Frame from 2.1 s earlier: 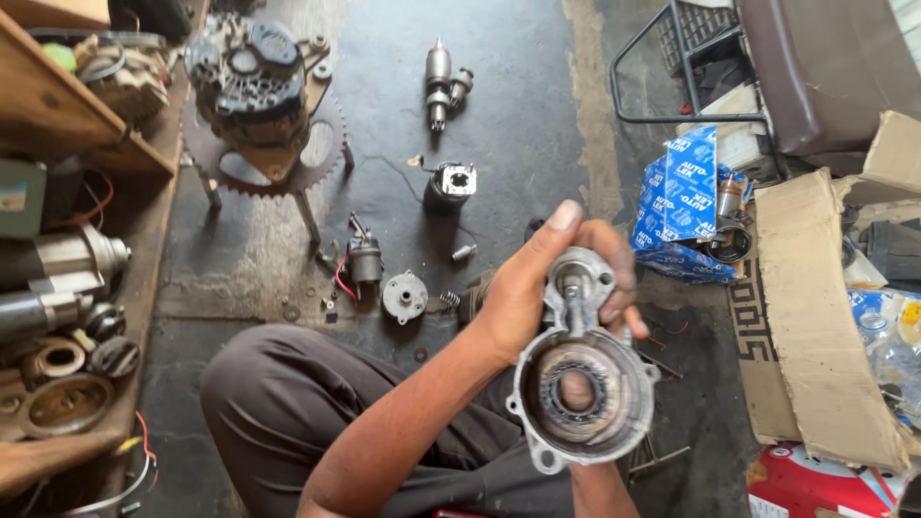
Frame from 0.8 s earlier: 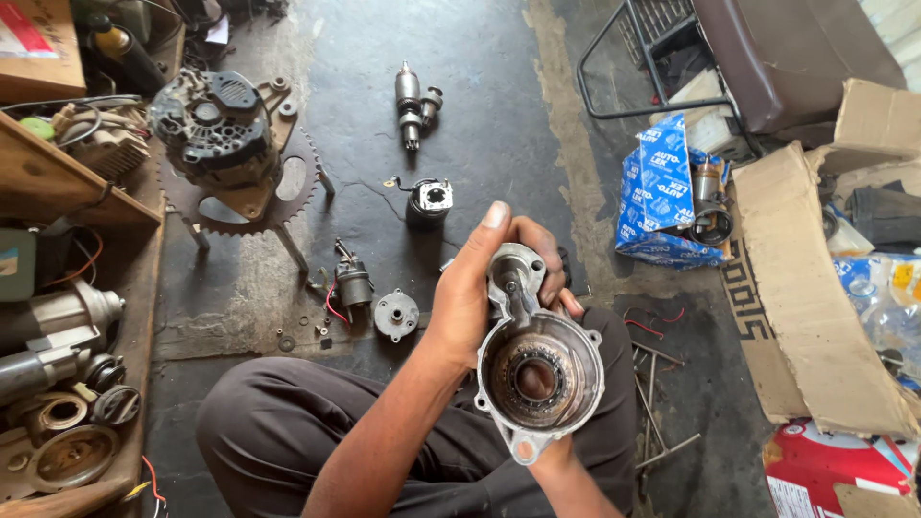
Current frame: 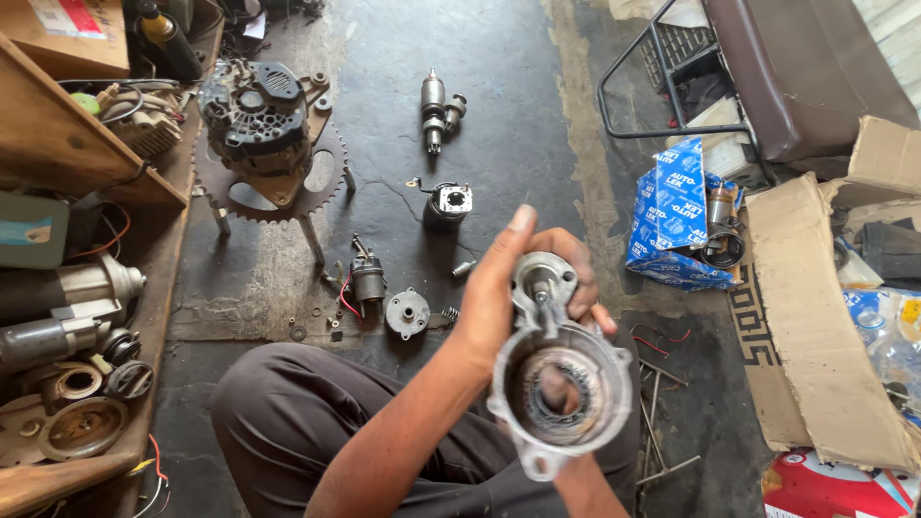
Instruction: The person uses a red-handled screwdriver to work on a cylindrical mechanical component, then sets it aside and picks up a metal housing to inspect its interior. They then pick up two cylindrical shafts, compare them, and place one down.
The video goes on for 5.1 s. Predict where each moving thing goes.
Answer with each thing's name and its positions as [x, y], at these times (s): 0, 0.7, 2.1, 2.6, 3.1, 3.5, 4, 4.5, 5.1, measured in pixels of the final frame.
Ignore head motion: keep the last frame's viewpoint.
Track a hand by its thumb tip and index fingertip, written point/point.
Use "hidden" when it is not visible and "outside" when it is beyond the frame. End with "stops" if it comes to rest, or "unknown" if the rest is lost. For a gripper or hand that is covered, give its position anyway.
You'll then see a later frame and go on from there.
aluminium starter housing: [557, 368] [551, 365] [544, 353] [540, 350] [529, 345] [515, 351] [518, 341] [530, 348] [547, 381]
left hand: [520, 205]/[575, 278] [531, 208]/[577, 280] [527, 204]/[569, 271] [521, 205]/[565, 268] [512, 201]/[554, 263] [513, 205]/[552, 269] [504, 195]/[547, 255] [506, 202]/[554, 264] [521, 213]/[568, 283]
right hand: [499, 393]/[515, 358] [484, 438]/[490, 402] [488, 426]/[492, 403] [489, 441]/[506, 392] [482, 444]/[494, 402] [469, 437]/[472, 401] [473, 422]/[476, 400] [480, 430]/[481, 395] [493, 445]/[492, 397]

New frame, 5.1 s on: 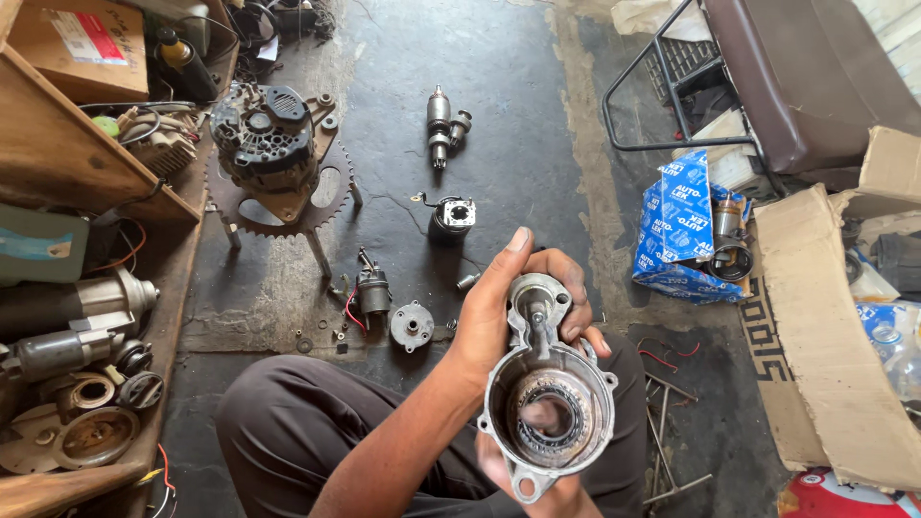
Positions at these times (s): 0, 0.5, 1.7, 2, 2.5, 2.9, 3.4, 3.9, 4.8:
aluminium starter housing: [545, 394] [550, 382] [582, 404] [595, 391] [654, 385] [595, 426] [605, 419] [646, 408] [625, 383]
left hand: [517, 228]/[564, 297] [519, 225]/[570, 289] [531, 269]/[568, 301] [521, 273]/[559, 295] [487, 264]/[582, 307] [620, 354]/[647, 386] [548, 310]/[634, 321] [570, 362]/[616, 291] [561, 327]/[620, 340]
right hand: [494, 459]/[493, 410] [519, 390]/[530, 340] [573, 386]/[577, 336] [582, 391]/[586, 341] [602, 373]/[609, 331] [545, 427]/[571, 370] [551, 464]/[566, 394] [597, 466]/[593, 404] [596, 347]/[590, 332]

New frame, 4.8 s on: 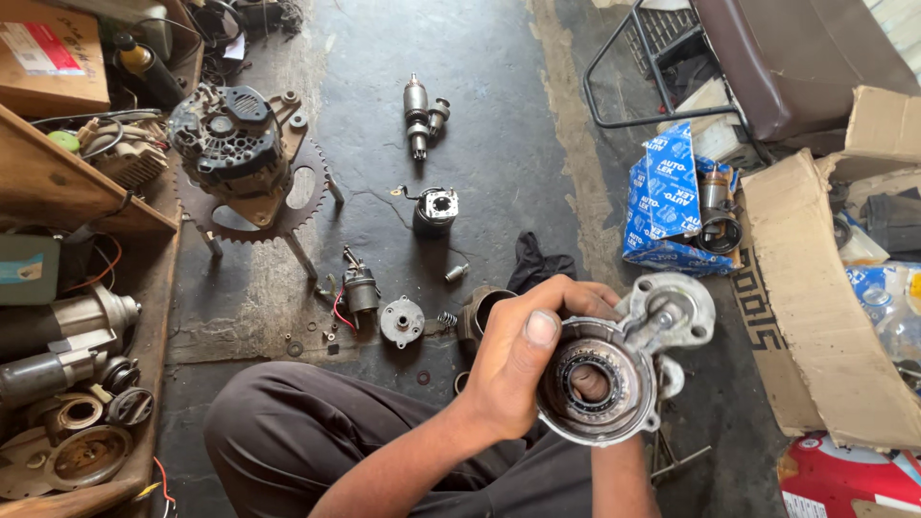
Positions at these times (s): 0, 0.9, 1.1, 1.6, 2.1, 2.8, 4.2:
aluminium starter housing: [616, 367] [598, 325] [546, 276] [517, 311] stops
black cloth rag: [538, 265] [538, 265] [538, 265] [538, 265] [557, 266] [621, 346] [591, 384]
left hand: [539, 320]/[605, 325] [564, 274]/[583, 289] [535, 250]/[533, 250] [520, 292]/[506, 283] [519, 279]/[509, 263] [580, 312]/[594, 325] [584, 319]/[607, 338]
right hand: [588, 332]/[582, 316] [573, 346]/[579, 322] [568, 334]/[574, 320] [562, 282]/[572, 264] [537, 275]/[536, 269] [599, 381]/[599, 345] [610, 359]/[606, 356]

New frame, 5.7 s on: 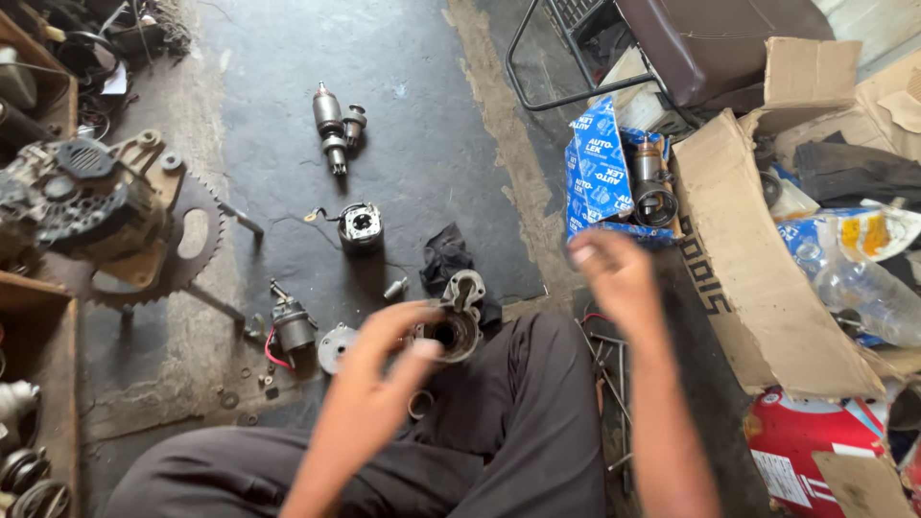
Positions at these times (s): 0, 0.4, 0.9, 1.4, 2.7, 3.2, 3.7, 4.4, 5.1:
steel armature shaft with dark copper windings: [330, 127] [330, 127] [328, 107] [309, 124] [332, 349] [326, 340] [347, 349] [345, 349] [364, 345]
armature shaft with yellow band: [648, 163] [649, 154] [651, 157] [665, 144] [571, 351] [450, 478] [443, 478] [456, 465] [463, 467]
left hand: [427, 350]/[427, 317] [348, 236]/[343, 229] [347, 95]/[297, 105] [317, 94]/[304, 109] [280, 320]/[352, 319] [273, 319]/[344, 315] [301, 326]/[370, 324] [299, 326]/[366, 328] [327, 323]/[389, 321]
right hand: [577, 252]/[576, 239] [624, 149]/[641, 135] [624, 158]/[674, 132] [629, 161]/[688, 117] [646, 388]/[607, 339] [479, 511]/[457, 450] [453, 515]/[457, 433] [461, 508]/[473, 422] [465, 505]/[479, 423]

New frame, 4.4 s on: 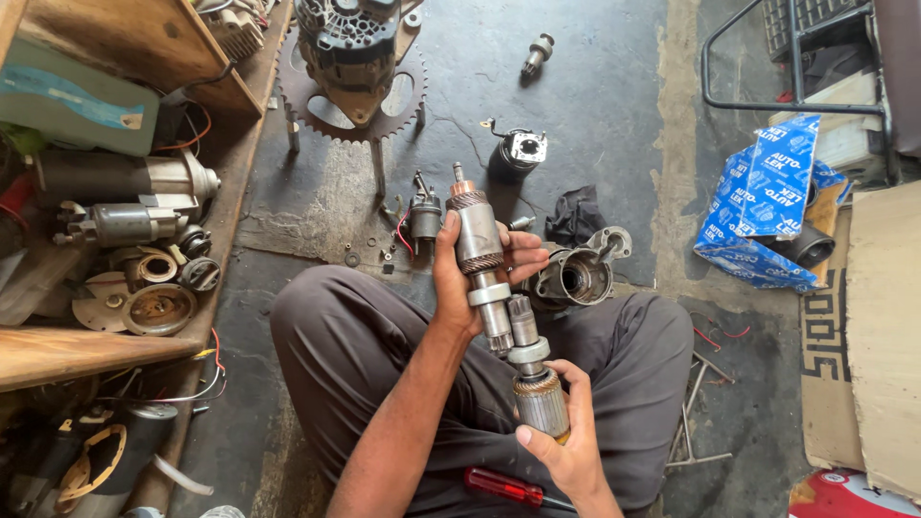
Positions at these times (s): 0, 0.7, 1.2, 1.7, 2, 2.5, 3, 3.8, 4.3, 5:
steel armature shaft with dark copper windings: [481, 250] [497, 254] [495, 257] [499, 258] [498, 259] [516, 276] [563, 351] [548, 339] [543, 336] [543, 334]
armature shaft with yellow band: [538, 391] [544, 395] [538, 399] [541, 405] [541, 402] [610, 400] [648, 339] [589, 355] [575, 351] [575, 350]
left hand: [445, 215]/[501, 240] [471, 222]/[520, 243] [466, 226]/[514, 249] [477, 229]/[528, 254] [476, 229]/[522, 253] [505, 234]/[554, 271] [562, 307]/[591, 356] [540, 292]/[573, 316] [533, 291]/[561, 320] [560, 331]/[565, 315]
right hand: [520, 430]/[548, 366] [524, 430]/[555, 370] [517, 434]/[550, 370] [519, 438]/[554, 376] [521, 437]/[551, 374] [618, 447]/[642, 382] [697, 319]/[628, 297] [629, 338]/[597, 312] [608, 333]/[581, 312] [602, 337]/[583, 313]

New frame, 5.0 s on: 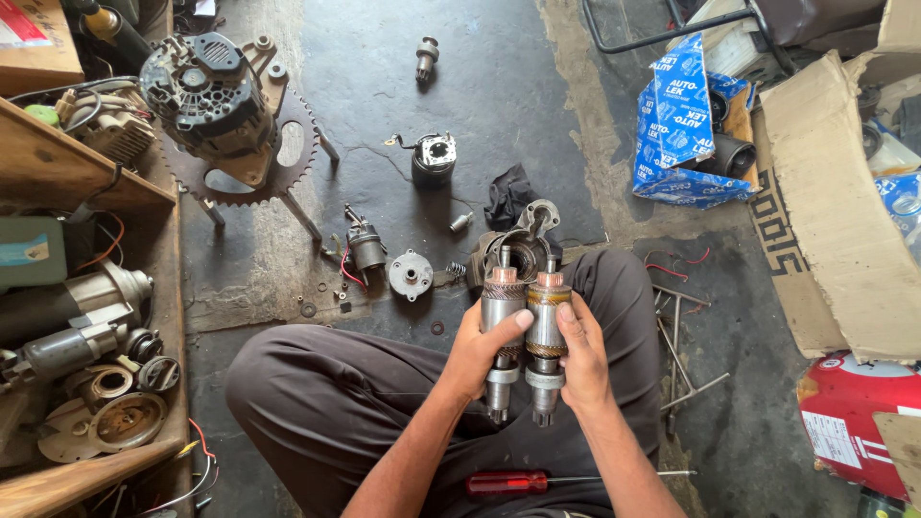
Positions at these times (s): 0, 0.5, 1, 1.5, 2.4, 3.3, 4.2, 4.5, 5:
steel armature shaft with dark copper windings: [502, 325] [488, 318] [470, 308] [466, 301] [432, 269] [434, 268] [433, 281] [438, 294] [437, 294]
armature shaft with yellow band: [547, 328] [612, 383] [573, 416] [579, 415] [539, 393] [540, 399] [528, 397] [528, 397] [558, 402]
left hand: [522, 316]/[526, 298] [501, 327]/[488, 289] [514, 328]/[526, 309] [507, 316]/[515, 304] [495, 307]/[489, 282] [496, 311]/[492, 291] [475, 295]/[476, 283] [473, 301]/[470, 282] [467, 303]/[452, 273]
right hand: [566, 308]/[545, 290] [596, 405]/[576, 357] [550, 441]/[539, 390] [562, 430]/[540, 389] [539, 402]/[502, 365] [543, 402]/[505, 375] [523, 401]/[492, 366] [528, 400]/[493, 371] [556, 402]/[524, 366]

